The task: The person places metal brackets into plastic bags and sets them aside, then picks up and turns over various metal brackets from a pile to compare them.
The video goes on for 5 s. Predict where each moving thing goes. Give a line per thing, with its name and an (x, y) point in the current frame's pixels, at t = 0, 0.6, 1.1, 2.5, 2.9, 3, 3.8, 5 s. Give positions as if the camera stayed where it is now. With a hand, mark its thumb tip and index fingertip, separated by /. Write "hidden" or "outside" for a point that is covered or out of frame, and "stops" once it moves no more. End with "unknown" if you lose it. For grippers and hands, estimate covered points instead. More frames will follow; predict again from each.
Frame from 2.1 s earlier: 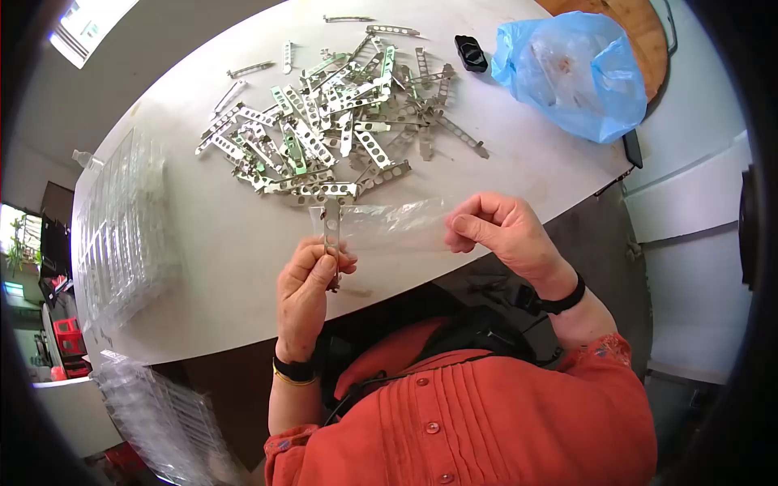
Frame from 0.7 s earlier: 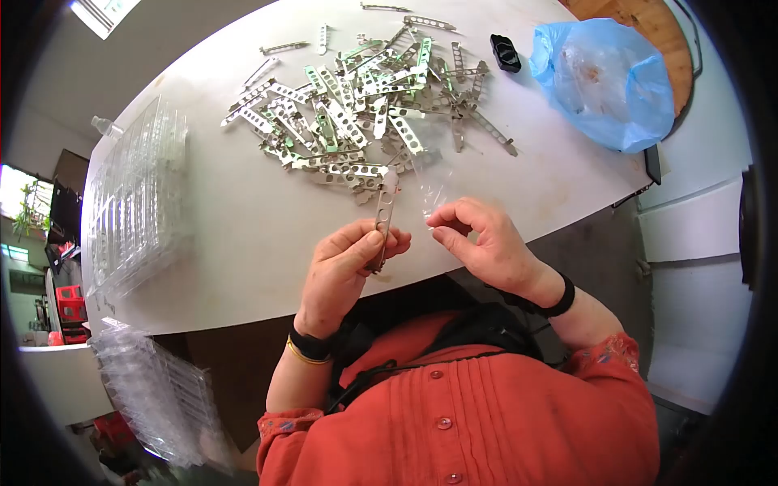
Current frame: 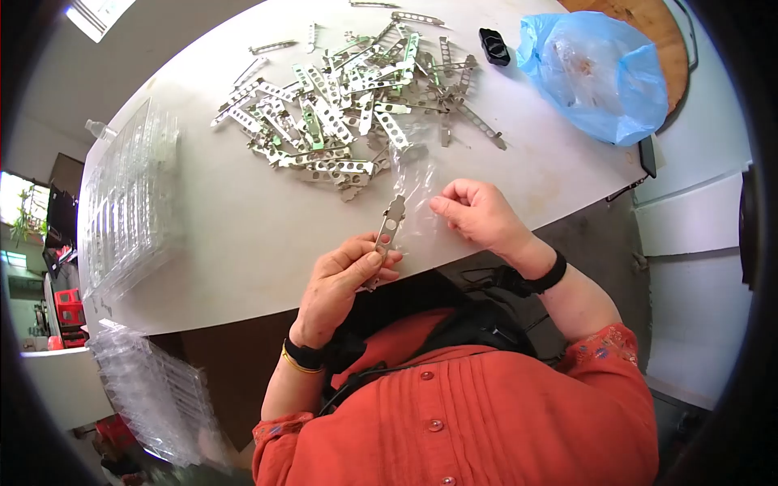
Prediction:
perforated metal bracket: (387, 237) (384, 252) (371, 249) (383, 238) (376, 240) (376, 239) (378, 242) (378, 248)
small clear plastic bag: (416, 194) (427, 153) (402, 175) (399, 180) (390, 179) (389, 180) (387, 192) (387, 209)
left hand: (373, 253)/(389, 249) (372, 273)/(389, 278) (360, 268)/(377, 278) (371, 271)/(370, 262) (368, 272)/(365, 250) (373, 276)/(363, 251) (374, 280)/(364, 252) (368, 266)/(385, 274)
right hand: (434, 201)/(440, 209) (456, 165)/(454, 178) (425, 181)/(424, 196) (400, 224)/(404, 212) (393, 212)/(402, 208) (391, 211)/(399, 212) (391, 231)/(400, 229) (394, 240)/(390, 240)

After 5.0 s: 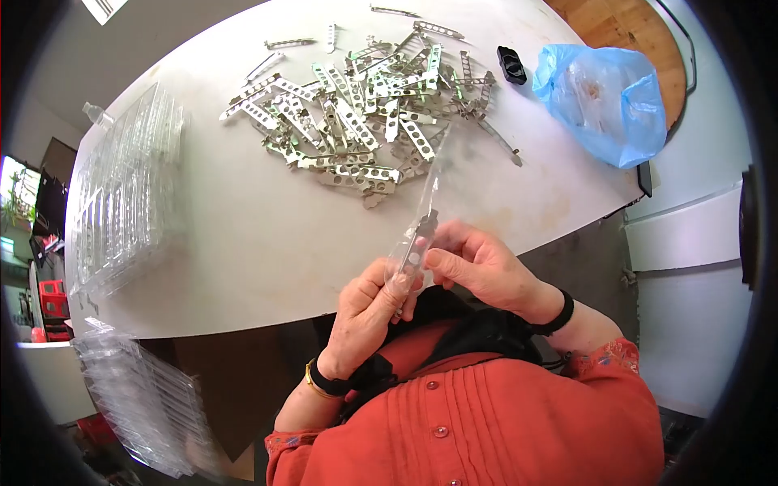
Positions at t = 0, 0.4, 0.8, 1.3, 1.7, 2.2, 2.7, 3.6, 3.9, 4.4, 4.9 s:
perforated metal bracket: (413, 258) (426, 255) (425, 246) (423, 250) (414, 247) (429, 251) (436, 269) (448, 277) (449, 274) (446, 279) (440, 274)
small clear plastic bag: (424, 219) (434, 230) (435, 223) (435, 236) (422, 238) (440, 256) (443, 278) (453, 286) (452, 284) (443, 294) (441, 288)
left hand: (404, 276)/(418, 285) (420, 278)/(427, 283) (414, 282)/(418, 283) (409, 280)/(400, 252) (402, 283)/(401, 252) (413, 285)/(415, 250) (415, 301)/(428, 262) (414, 301)/(429, 280) (417, 295)/(432, 271) (402, 284)/(411, 275) (410, 307)/(414, 285)
right hand: (432, 251)/(424, 250) (432, 255)/(426, 262) (431, 250)/(426, 252) (419, 294)/(406, 288) (420, 287)/(409, 278) (432, 288)/(417, 284) (433, 307)/(424, 314) (467, 268)/(465, 264) (463, 268)/(465, 265) (465, 270)/(466, 270) (464, 264)/(463, 261)

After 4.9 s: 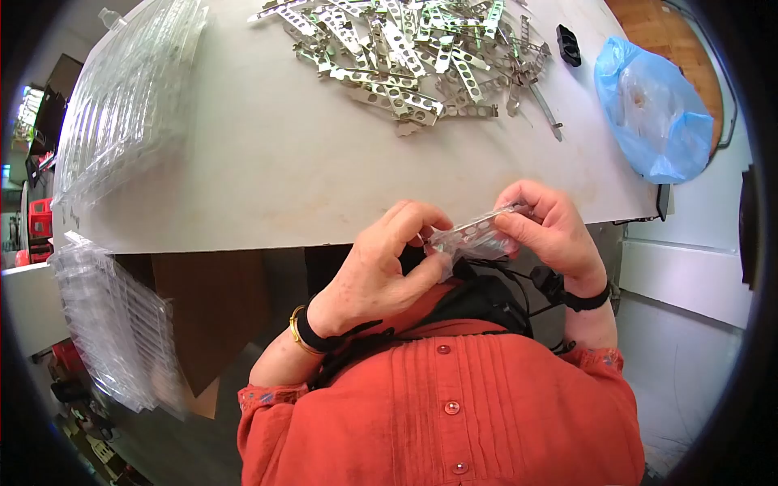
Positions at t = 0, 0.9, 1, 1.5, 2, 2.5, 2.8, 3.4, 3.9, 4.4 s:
perforated metal bracket: (474, 224) (478, 230) (477, 221) (475, 207) (481, 207) (483, 212) (486, 202) (482, 199) (504, 193) (520, 205)
small clear plastic bag: (472, 239) (474, 250) (476, 239) (475, 222) (475, 220) (474, 226) (460, 213) (459, 212) (477, 204) (501, 218)
left hand: (434, 254)/(445, 228) (436, 229)/(439, 229) (428, 218)/(429, 218) (430, 216)/(439, 223) (426, 234)/(425, 251) (419, 212)/(424, 208) (403, 200)/(408, 198) (397, 203)/(390, 185) (307, 175)/(337, 183) (509, 190)/(516, 199)
right hand: (501, 219)/(498, 216) (506, 223)/(499, 223) (509, 212)/(502, 212) (512, 198)/(501, 200) (514, 196)/(505, 197) (513, 204)/(505, 203) (513, 199)/(503, 199) (515, 197)/(509, 193) (526, 196)/(519, 196) (541, 208)/(531, 208)

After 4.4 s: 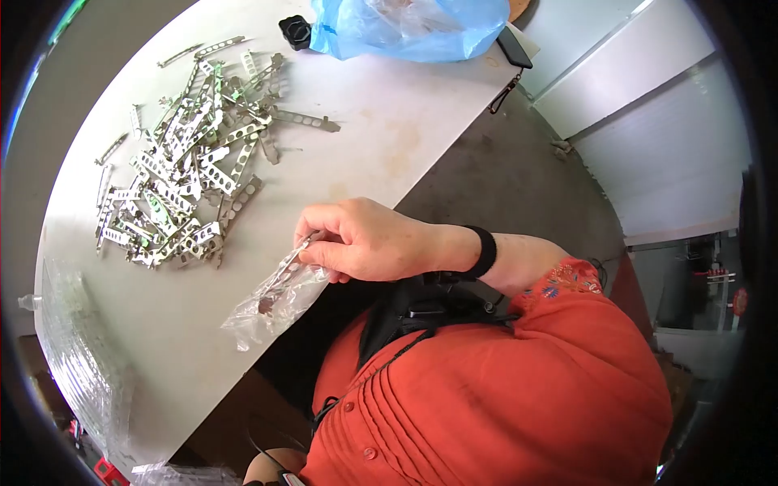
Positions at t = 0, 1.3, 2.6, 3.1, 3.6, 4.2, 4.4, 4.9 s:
perforated metal bracket: (286, 273) (244, 270) (275, 311) (265, 285) (263, 267) (263, 304) (265, 323) (259, 349)
small clear plastic bag: (275, 301) (231, 299) (284, 323) (275, 296) (249, 298) (257, 320) (265, 332) (263, 354)
left hand: (230, 305)/(242, 305) (197, 321)/(195, 322) (307, 341)/(277, 333) (257, 318)/(244, 298) (210, 318)/(224, 305) (213, 323)/(228, 327) (234, 337)/(246, 336) (242, 381)/(255, 361)
right hand: (304, 257)/(307, 257) (256, 251)/(259, 250) (275, 322)/(269, 315) (284, 276)/(283, 269) (271, 259)/(274, 254) (273, 296)/(275, 286) (276, 312)/(276, 303) (267, 336)/(274, 318)

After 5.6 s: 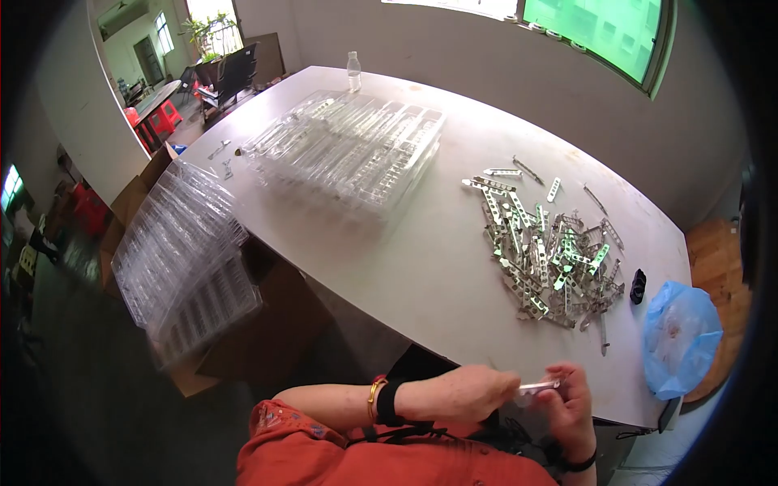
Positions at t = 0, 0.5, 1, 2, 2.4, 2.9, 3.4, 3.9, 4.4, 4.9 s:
perforated metal bracket: (532, 388) (339, 118) (305, 83) (349, 103) hidden hidden hidden hidden hidden hidden
small clear plastic bag: (530, 394) (339, 120) (304, 85) (348, 104) hidden hidden hidden hidden hidden hidden
left hand: (507, 398)/(505, 390) (339, 142)/(341, 144) (298, 98)/(298, 100) (340, 104)/(333, 104) (334, 110)/(329, 111) (361, 95)/(353, 88) (541, 309)/(546, 292) (538, 288)/(538, 281) (534, 263)/(528, 271) (532, 257)/(527, 265)
right hand: (545, 391)/(554, 369) (597, 383)/(596, 376) (603, 381)/(599, 382) (606, 381)/(602, 385) (606, 379)/(601, 383) (606, 378)/(601, 380) (606, 382)/(601, 380) (606, 383)/(599, 381) (606, 381)/(598, 381) (640, 360)/(638, 355)

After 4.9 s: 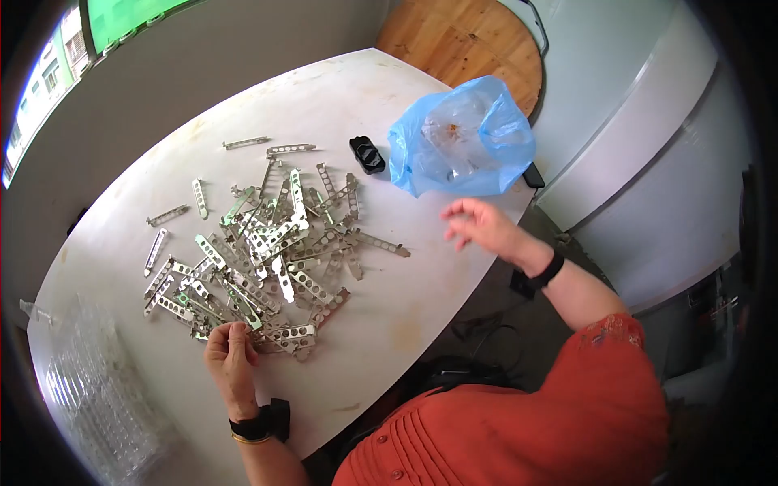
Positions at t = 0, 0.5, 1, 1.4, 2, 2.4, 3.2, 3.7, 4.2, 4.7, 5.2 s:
perforated metal bracket: (242, 307) (240, 307) (241, 307) (240, 309) (205, 313) (202, 321) (191, 332) stops
small clear plastic bag: hidden hidden (444, 138) (444, 142) (368, 268) (332, 285) (294, 247) hidden hidden hidden hidden
left hand: (236, 324)/(244, 331) (237, 325)/(244, 330) (238, 324)/(246, 331) (236, 325)/(244, 330) (218, 326)/(225, 328) (209, 334)/(203, 329) (227, 337)/(219, 333) stops
right hand: (450, 225)/(442, 218) (461, 160)/(463, 145) (436, 160)/(431, 151) (448, 159)/(441, 154) (398, 291)/(382, 281) (369, 313)/(352, 298) (300, 247)/(289, 218) (289, 254)/(278, 227) (292, 185)/(293, 172) (289, 151)/(291, 136) (292, 151)/(287, 138)

